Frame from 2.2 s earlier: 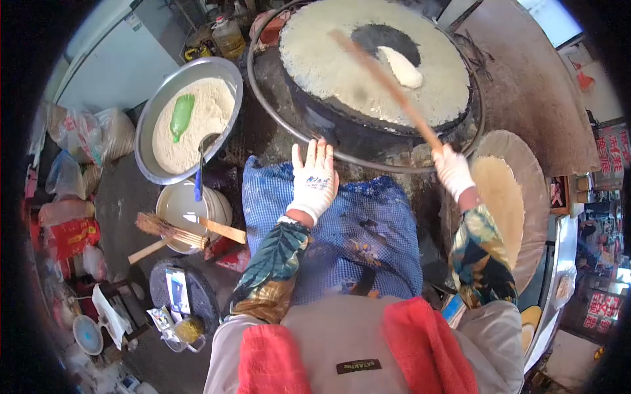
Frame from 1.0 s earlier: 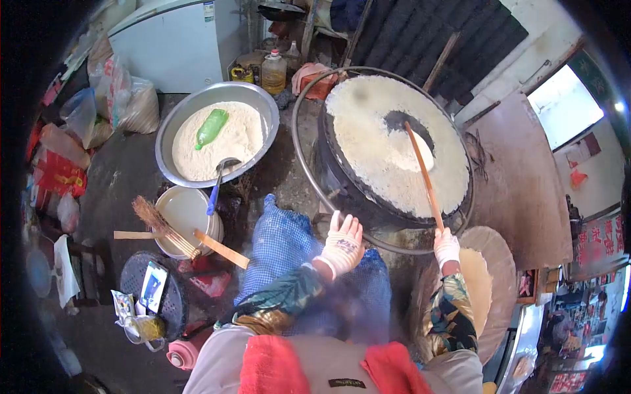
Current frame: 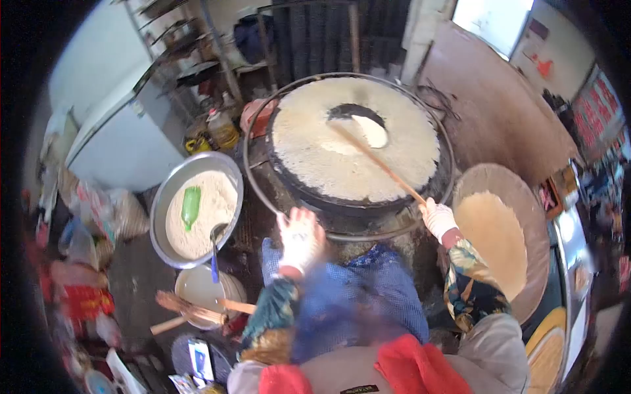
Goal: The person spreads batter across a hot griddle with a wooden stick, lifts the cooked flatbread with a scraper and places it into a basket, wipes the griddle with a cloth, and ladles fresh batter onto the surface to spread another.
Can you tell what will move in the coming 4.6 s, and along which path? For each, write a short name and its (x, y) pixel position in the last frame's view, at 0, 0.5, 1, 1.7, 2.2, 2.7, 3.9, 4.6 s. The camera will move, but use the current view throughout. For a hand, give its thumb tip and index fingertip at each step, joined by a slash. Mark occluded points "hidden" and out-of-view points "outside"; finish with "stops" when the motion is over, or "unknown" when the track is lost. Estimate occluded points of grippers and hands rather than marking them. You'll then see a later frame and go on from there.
wooden spreading stick: (378, 163) (396, 160) (403, 168) (409, 168) (367, 143) (395, 159) (392, 188) (380, 197)
round rotating griddle with metal ring: (353, 144) (362, 151) (374, 152) (356, 150) (349, 153) (354, 145) stops
lump of white dough: (371, 131) (388, 137) (396, 137) (395, 134) (396, 122) (383, 120) (350, 141) (372, 142)
metal ladle with blue handle: (215, 251) (215, 251) (215, 251) (215, 251) (215, 251) (215, 251) (209, 253) (328, 153)
left hand: (317, 227)/(310, 216) (316, 250)/(309, 233) (343, 244)/(344, 232) (296, 230)/(290, 228) (263, 204)/(268, 195) (305, 228)/(302, 227) (213, 279)/(203, 271) (329, 208)/(316, 185)
right hand: (421, 207)/(429, 206) (425, 205)/(430, 207) (429, 210)/(433, 211) (449, 212)/(454, 213) (396, 198)/(396, 184) (401, 204)/(401, 196) (384, 245)/(386, 234) (388, 259)/(385, 248)

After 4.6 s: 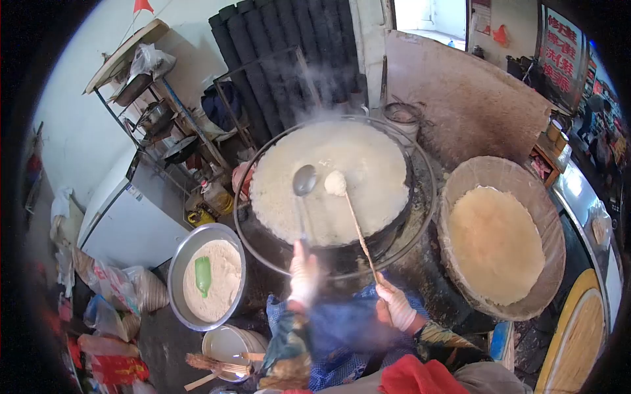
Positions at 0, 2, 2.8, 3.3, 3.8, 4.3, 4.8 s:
wooden spreading stick: (358, 231) (311, 210) (379, 194) (352, 224) (362, 206) (336, 245) (385, 172)
metal ladle with blue handle: (302, 204) hidden (225, 306) stops
left hand: (312, 254)/(295, 236) (233, 291)/(226, 273) (300, 281)/(298, 272) (363, 284)/(355, 271) (370, 284)/(359, 270) (330, 282)/(323, 276) (269, 267)/(270, 265)
right hand: (379, 286)/(376, 277) (343, 255)/(340, 245) (403, 229)/(403, 219) (387, 266)/(387, 251) (399, 229)/(395, 229) (399, 279)/(394, 268) (414, 196)/(412, 185)

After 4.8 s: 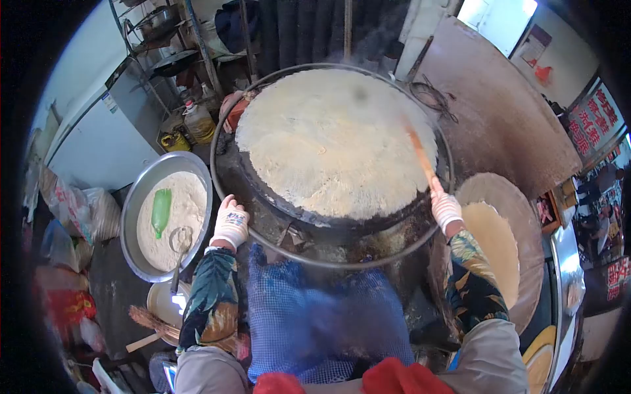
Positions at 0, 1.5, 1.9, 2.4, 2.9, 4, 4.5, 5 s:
wooden spreading stick: (421, 156) hidden (194, 344) stops
long curved wooden slat: hidden (187, 350) (261, 354) (455, 232) (427, 253) (429, 231) (309, 235) (430, 234)
round rotating griddle with metal ring: (335, 148) (311, 173) (311, 173) (365, 156) (340, 151) stops
large thin pale flatbread: (336, 143) (301, 176) (301, 176) (369, 154) (342, 145) stops
left hand: (240, 224)/(241, 222) (317, 290)/(309, 281) (342, 307)/(341, 295) (371, 322)/(365, 302) (417, 250)/(428, 206) (426, 239)/(431, 192) (297, 231)/(283, 183) (424, 233)/(434, 194)
right hand: (433, 192)/(434, 178) (218, 363)/(217, 351) (441, 389)/outside (424, 360)/(416, 348) (419, 344)/(419, 327) (415, 332)/(421, 313) (348, 313)/(344, 289) (425, 319)/(425, 303)

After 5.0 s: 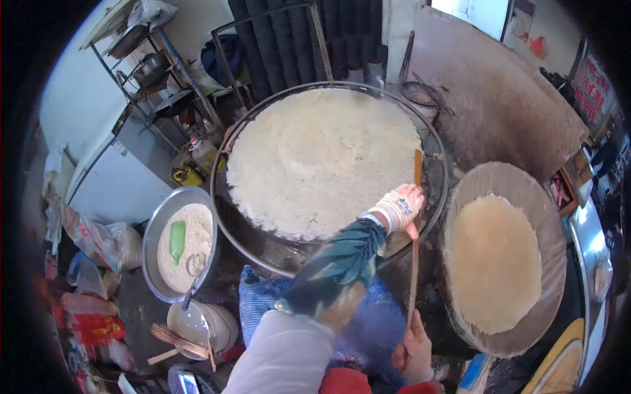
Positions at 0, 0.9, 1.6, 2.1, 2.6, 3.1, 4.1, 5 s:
long curved wooden slat: (415, 239) (340, 242) (258, 260) (306, 234) (336, 260) (364, 215) (421, 236) (240, 254)
left hand: (411, 239)/(419, 196) (340, 257)/(325, 199) (251, 252)/(234, 219) (275, 272)/(266, 268) (352, 305)/(338, 269) (361, 221)/(355, 182) (418, 237)/(423, 194) (240, 256)/(217, 221)
right hand: (408, 331)/(414, 313) (374, 357)/(381, 334) (310, 322)/(307, 299) (338, 316)/(342, 291) (389, 352)/(388, 332) (392, 303)/(380, 289) (412, 329)/(422, 310) (291, 312)/(288, 291)

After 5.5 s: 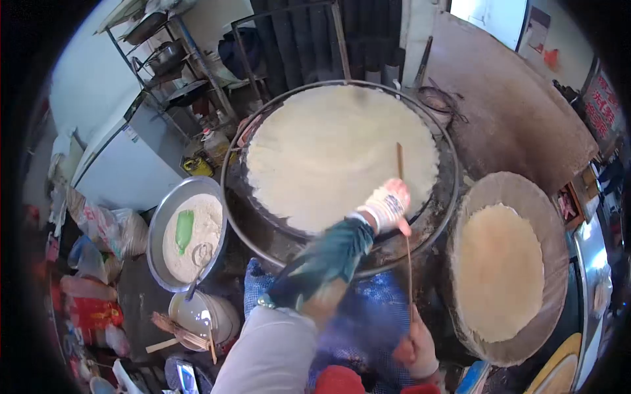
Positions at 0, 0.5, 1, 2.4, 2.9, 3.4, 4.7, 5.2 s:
long curved wooden slat: (407, 236) (280, 235) (314, 245) (302, 239) (252, 255) (391, 236) (433, 218) (214, 354)
round rotating griddle with metal ring: (341, 164) (341, 164) (341, 164) (343, 162) (354, 172) (363, 163) (323, 172) (339, 160)
large thin pale flatbread: (341, 160) (341, 160) (341, 160) (341, 157) (352, 167) (361, 160) (324, 166) (338, 156)
left hand: (404, 238)/(400, 198) (271, 233)/(257, 195) (319, 249)/(314, 201) (270, 265)/(269, 245) (344, 293)/(342, 273) (399, 264)/(406, 206) (322, 300)/(319, 298) (276, 359)/(289, 351)
right hand: (410, 328)/(411, 305) (317, 308)/(316, 290) (348, 330)/(353, 310) (344, 323)/(346, 299) (311, 323)/(308, 303) (395, 345)/(403, 324) (440, 255)/(443, 240) (221, 388)/(227, 368)

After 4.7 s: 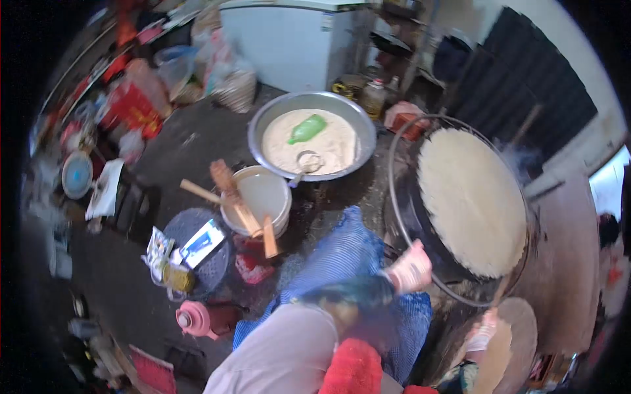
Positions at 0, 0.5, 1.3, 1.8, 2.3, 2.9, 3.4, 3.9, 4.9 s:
long curved wooden slat: (501, 291) (290, 253) hidden hidden (280, 252) stops
blue scraper: hidden hidden outside outside (446, 262) (455, 263) (448, 250) (447, 251) (446, 239)
left hand: (417, 282)/(415, 279) (383, 301)/(394, 301) (405, 297)/(397, 302) (395, 264)/(400, 257) (385, 252)/(388, 244) (389, 167)/(397, 165) (422, 330)/(424, 326) (380, 271)/(391, 254) (387, 258)/(395, 242)
right hand: (486, 315)/(491, 309) (332, 297)/(332, 279) outside outside (458, 269)/(460, 263) (466, 260)/(469, 264) (463, 254)/(464, 255) (462, 255)/(463, 255) (461, 242)/(461, 243)

